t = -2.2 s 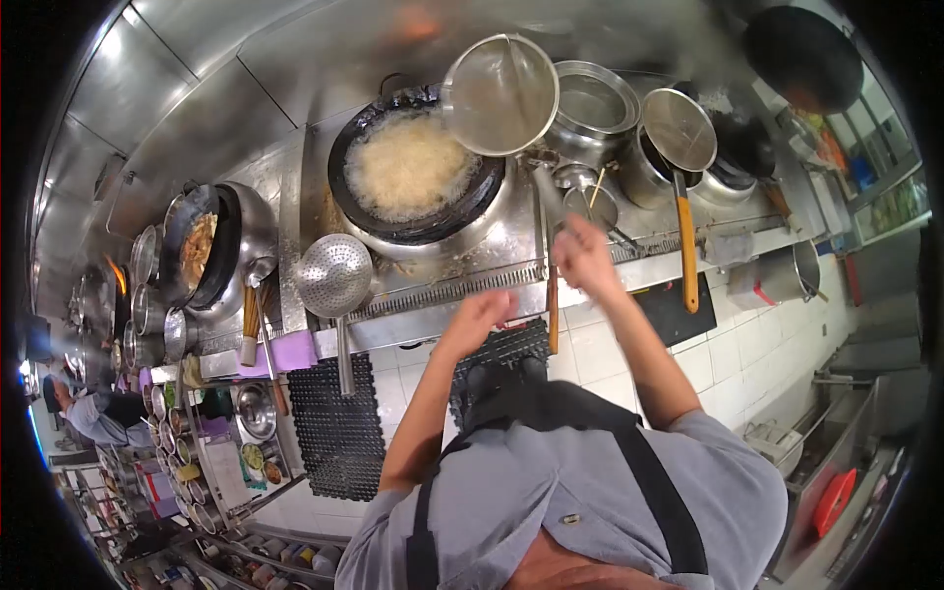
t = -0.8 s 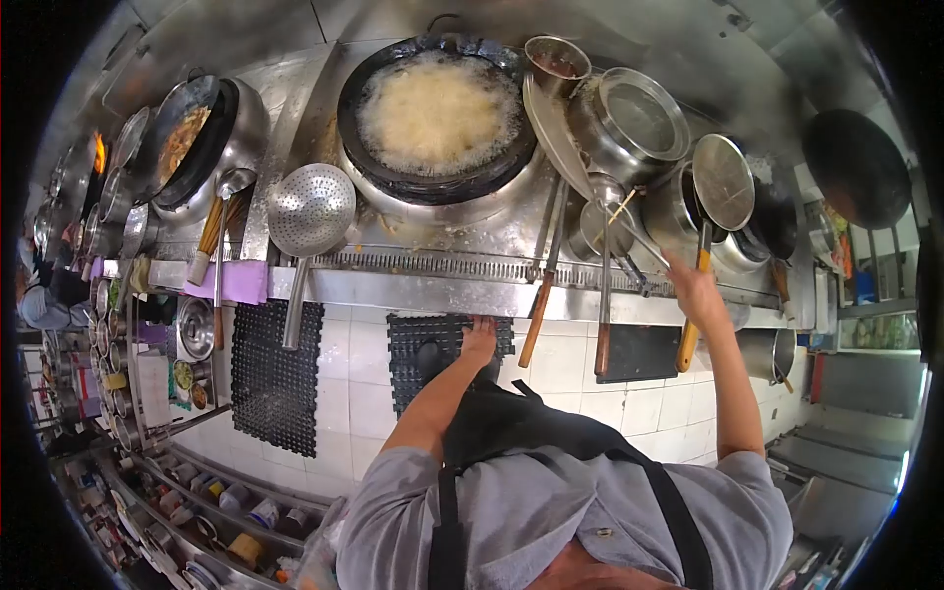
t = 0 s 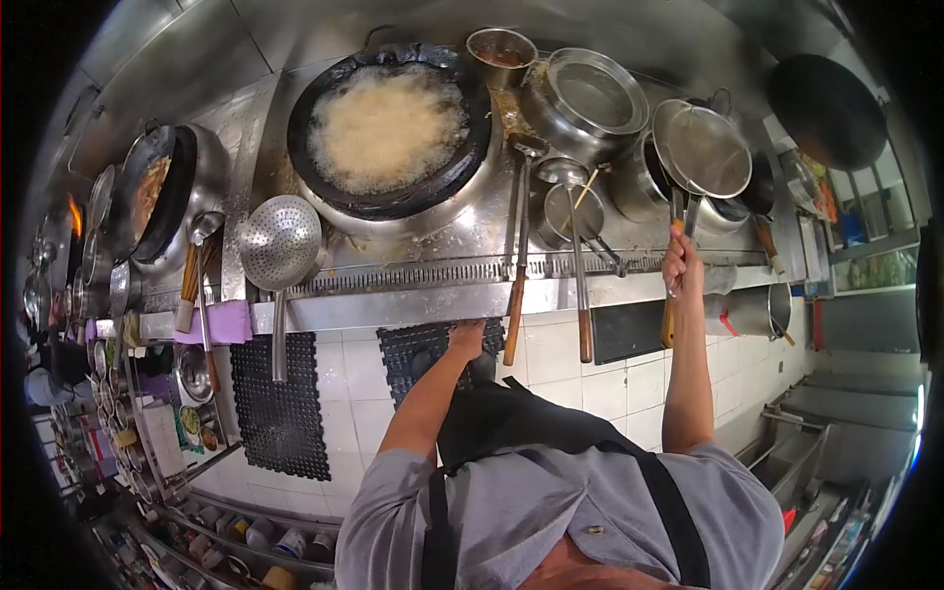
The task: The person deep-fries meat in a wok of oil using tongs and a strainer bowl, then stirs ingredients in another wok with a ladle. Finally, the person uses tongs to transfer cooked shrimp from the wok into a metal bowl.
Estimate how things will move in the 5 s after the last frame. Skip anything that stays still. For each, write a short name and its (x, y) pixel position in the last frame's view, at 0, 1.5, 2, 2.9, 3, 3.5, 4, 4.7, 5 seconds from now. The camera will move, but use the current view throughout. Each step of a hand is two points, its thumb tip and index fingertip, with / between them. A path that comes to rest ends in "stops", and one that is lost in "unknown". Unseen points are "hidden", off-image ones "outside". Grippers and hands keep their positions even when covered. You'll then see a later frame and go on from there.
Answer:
steel-handled mesh strainer: (702, 150) (682, 144) stops
handful of green scallion pieces: hidden hidden hidden (138, 317) (131, 311) (163, 167) (156, 200) stops
steel ladle with wooden handle: (204, 302) (204, 302) (204, 302) (204, 302) (204, 302) (199, 287) (195, 271) (69, 302) (66, 297)
olive green cloth: (130, 330) (130, 330) (130, 330) (130, 330) (130, 330) (130, 330) (132, 323) (91, 352) (94, 348)
left hand: (476, 343)/(482, 320) (212, 499)/(200, 484) (172, 490)/(171, 486) (156, 460)/(158, 455) (157, 457)/(158, 451) (117, 386)/(119, 375) (137, 330)/(126, 312) (85, 348)/(94, 334) (88, 343)/(97, 333)
right hand: (683, 236)/(674, 227) (204, 420)/(202, 411) (105, 350)/(105, 354) (100, 342)/(100, 342) (88, 335)/(88, 334) (103, 222)/(104, 207) (203, 323)/(206, 304) (72, 306)/(75, 306) (68, 303)/(72, 305)

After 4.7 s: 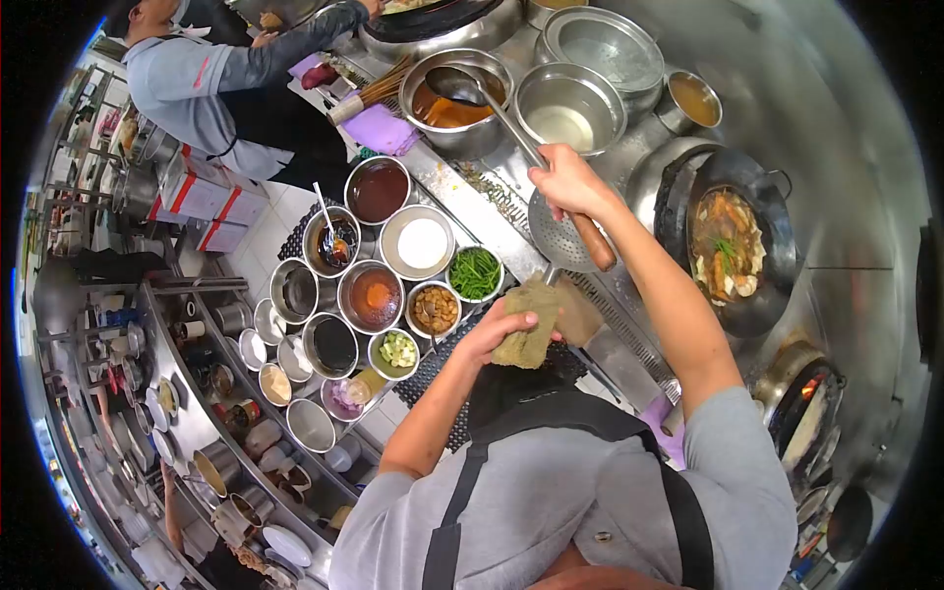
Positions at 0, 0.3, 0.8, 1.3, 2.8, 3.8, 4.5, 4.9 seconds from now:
steel ladle with wooden handle: (519, 140) (541, 137) (789, 340) (761, 356) (762, 419) (750, 394) (750, 430) (746, 416)
olive green cloth: (527, 323) (521, 306) (593, 357) (694, 313) (678, 344) (692, 341) (685, 342) (656, 347)
black wok of stir-fry: (742, 243) (742, 243) (742, 243) (739, 251) (740, 279) (740, 281) (756, 301) (752, 299)
left hand: (535, 318)/(552, 296) (527, 297)/(542, 283) (602, 342)/(620, 344) (707, 306)/(705, 303) (690, 333)/(688, 331) (703, 328)/(702, 330) (704, 330)/(701, 334) (672, 336)/(673, 337)
right hand: (537, 173)/(541, 179) (548, 167)/(540, 171) (754, 358)/(752, 341) (732, 391)/(745, 362) (721, 449)/(734, 423) (715, 428)/(735, 399) (715, 448)/(730, 421) (708, 431)/(730, 409)

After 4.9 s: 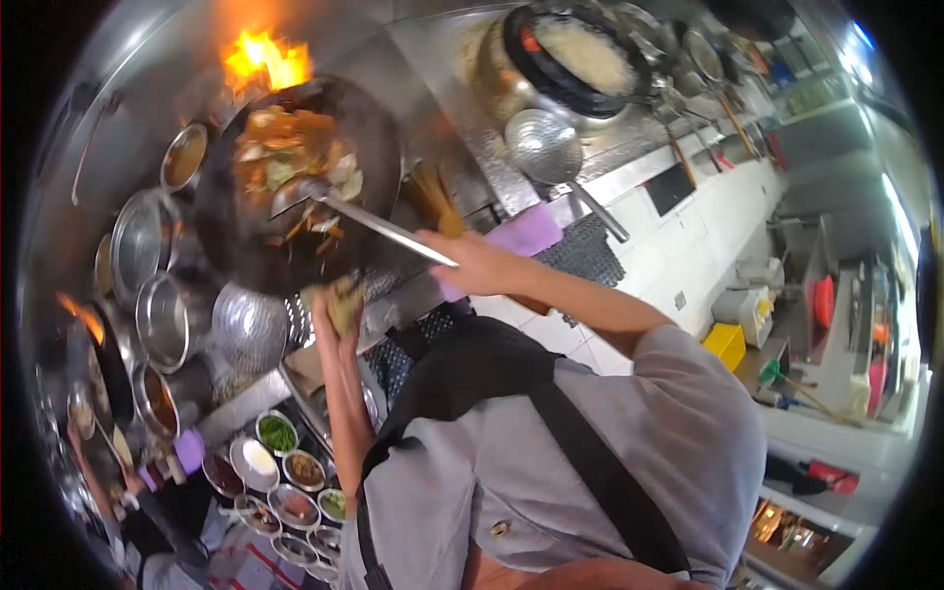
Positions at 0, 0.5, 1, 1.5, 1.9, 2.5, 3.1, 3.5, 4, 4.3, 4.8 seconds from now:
steel ladle with wooden handle: (398, 236) (389, 150) (317, 164) (395, 237) (386, 224) (364, 208) (366, 212) (392, 246) (378, 225) (373, 237) (334, 178)
olive green cloth: (341, 304) (336, 328) (337, 338) (334, 256) (364, 326) (371, 341) (355, 308) (329, 277) (341, 296) (321, 254) (349, 362)
black wok of stir-fry: (298, 184) (282, 167) (282, 167) (280, 190) (289, 213) (293, 225) (289, 197) (278, 197) (290, 193) (282, 169) (275, 165)
left hand: (326, 290)/(334, 282) (315, 313)/(337, 299) (307, 330)/(331, 312) (320, 242)/(328, 236) (345, 302)/(353, 289) (349, 319)/(365, 307) (342, 295)/(353, 285) (314, 261)/(324, 259) (325, 280)/(334, 275) (309, 237)/(317, 233) (328, 355)/(344, 338)
right hand: (436, 270)/(419, 230) (406, 191)/(405, 166) (336, 190)/(331, 174) (446, 261)/(418, 230) (426, 254)/(408, 217) (404, 244)/(392, 205) (407, 245)/(397, 213) (446, 280)/(424, 252) (428, 265)/(414, 231) (426, 270)/(410, 242) (366, 210)/(361, 197)

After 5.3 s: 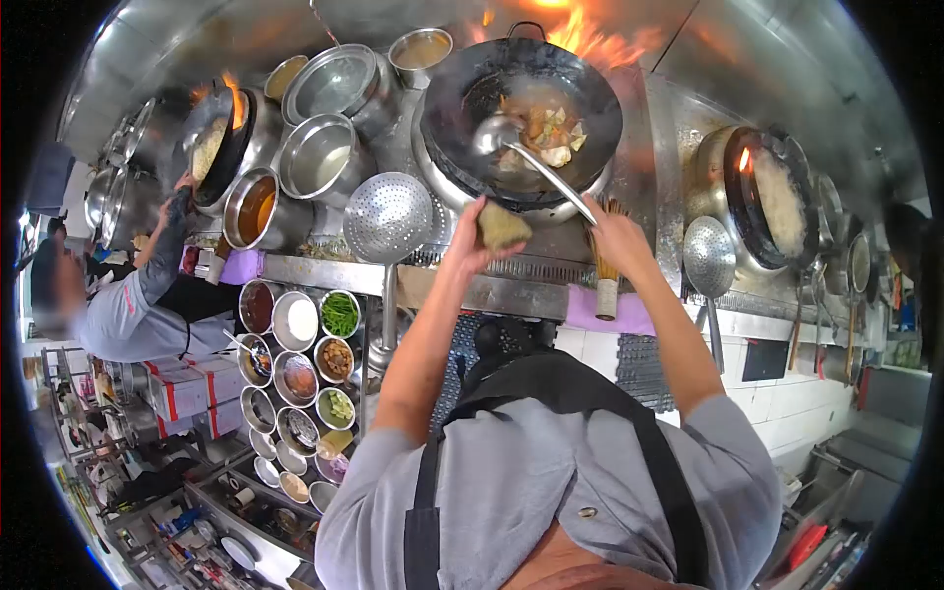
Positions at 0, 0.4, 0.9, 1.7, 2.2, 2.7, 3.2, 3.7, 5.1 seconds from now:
steel ladle with wooden handle: (561, 186) (585, 239) (590, 253) (585, 247) (588, 251) (586, 222) (575, 213) (623, 222) (589, 232)
olive green cloth: (501, 227) (520, 225) (510, 235) (510, 232) (508, 239) (499, 287) (508, 265) (511, 210) (504, 237)
black wok of stir-fry: (522, 118) (520, 137) (521, 149) (522, 148) (519, 150) (521, 160) (523, 144) (527, 118) (542, 134)
left hand: (487, 198)/(508, 207) (517, 209)/(527, 210) (507, 216)/(516, 216) (510, 217)/(517, 218) (506, 217)/(510, 219) (495, 267)/(506, 263) (504, 247)/(517, 249) (509, 191)/(517, 192) (502, 218)/(515, 220)
right hand: (596, 232)/(589, 196) (610, 287)/(608, 249) (615, 303)/(611, 269) (601, 289)/(602, 254) (611, 314)/(607, 286) (598, 269)/(606, 233) (591, 262)/(598, 232) (651, 284)/(654, 250) (598, 275)/(606, 242)

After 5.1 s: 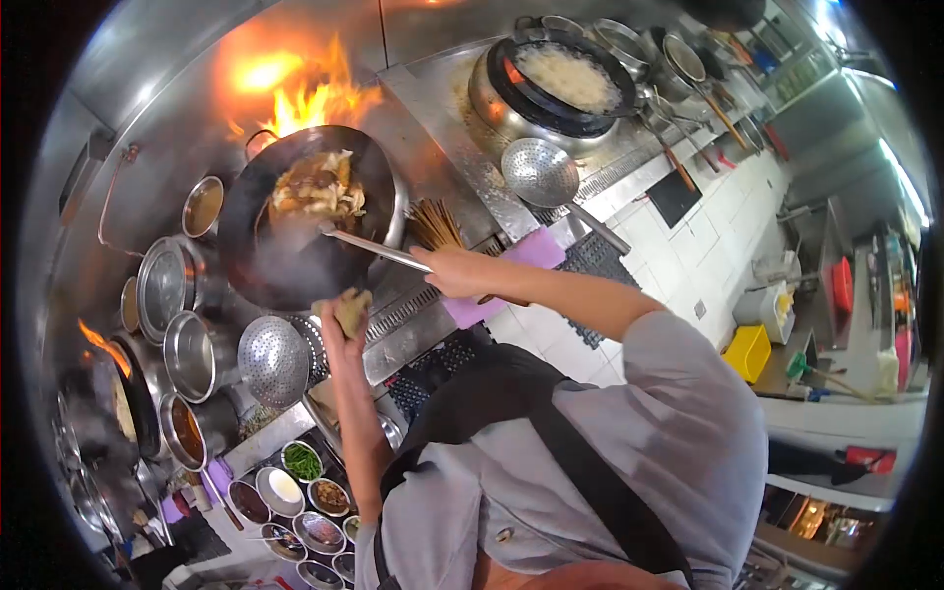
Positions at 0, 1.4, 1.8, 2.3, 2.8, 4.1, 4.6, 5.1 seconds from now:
steel ladle with wooden handle: (395, 257) (387, 242) (411, 272) (399, 249) (396, 250) (418, 221) (441, 244) (494, 267)
olive green cloth: (350, 311) (376, 329) (356, 304) (382, 334) (395, 359) (331, 326) (343, 375) (336, 390)
black wok of stir-fry: (307, 214) (314, 228) (308, 226) (315, 236) (319, 248) (300, 200) stops
left hand: (336, 299)/(348, 291) (353, 322)/(365, 312) (332, 298)/(340, 294) (356, 328)/(362, 321) (373, 349)/(377, 337) (332, 319)/(306, 324) (355, 381)/(317, 372) (439, 418)/(434, 409)
right hand: (429, 283)/(417, 251) (424, 276)/(413, 244) (454, 300)/(432, 277) (448, 287)/(429, 257) (430, 285)/(415, 252) (467, 252)/(449, 227) (475, 292)/(470, 259) (536, 300)/(537, 292)

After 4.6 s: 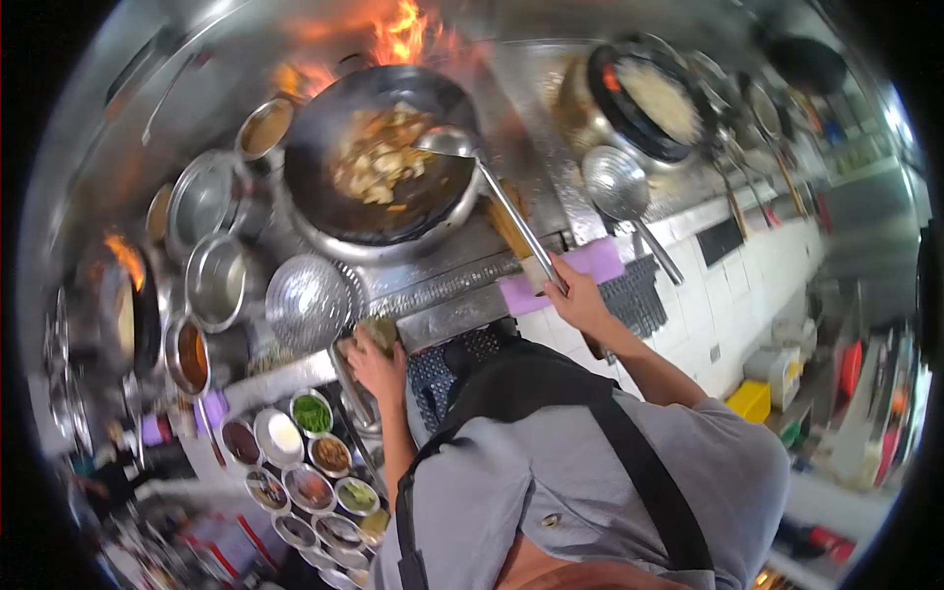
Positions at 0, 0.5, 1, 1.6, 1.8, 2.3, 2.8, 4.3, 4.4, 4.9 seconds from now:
steel ladle with wooden handle: (521, 229) (557, 264) (556, 262) (556, 262) (556, 262) (556, 262) hidden hidden hidden hidden
left hand: (395, 345)/(358, 327) (462, 399)/(458, 388) (518, 371)/(499, 344) (526, 342)/(516, 322) (542, 331)/(525, 312) (506, 487)/(494, 488) (551, 521)/(545, 526) outside outside outside
right hand: (548, 285)/(551, 252) (591, 306)/(593, 299) (685, 248)/(693, 234) (681, 249)/(684, 235) (682, 249)/(694, 231) (601, 366)/(596, 359) (454, 499)/(458, 496) (429, 528)/(431, 527) (427, 531)/(428, 530) (458, 550)/(460, 547)

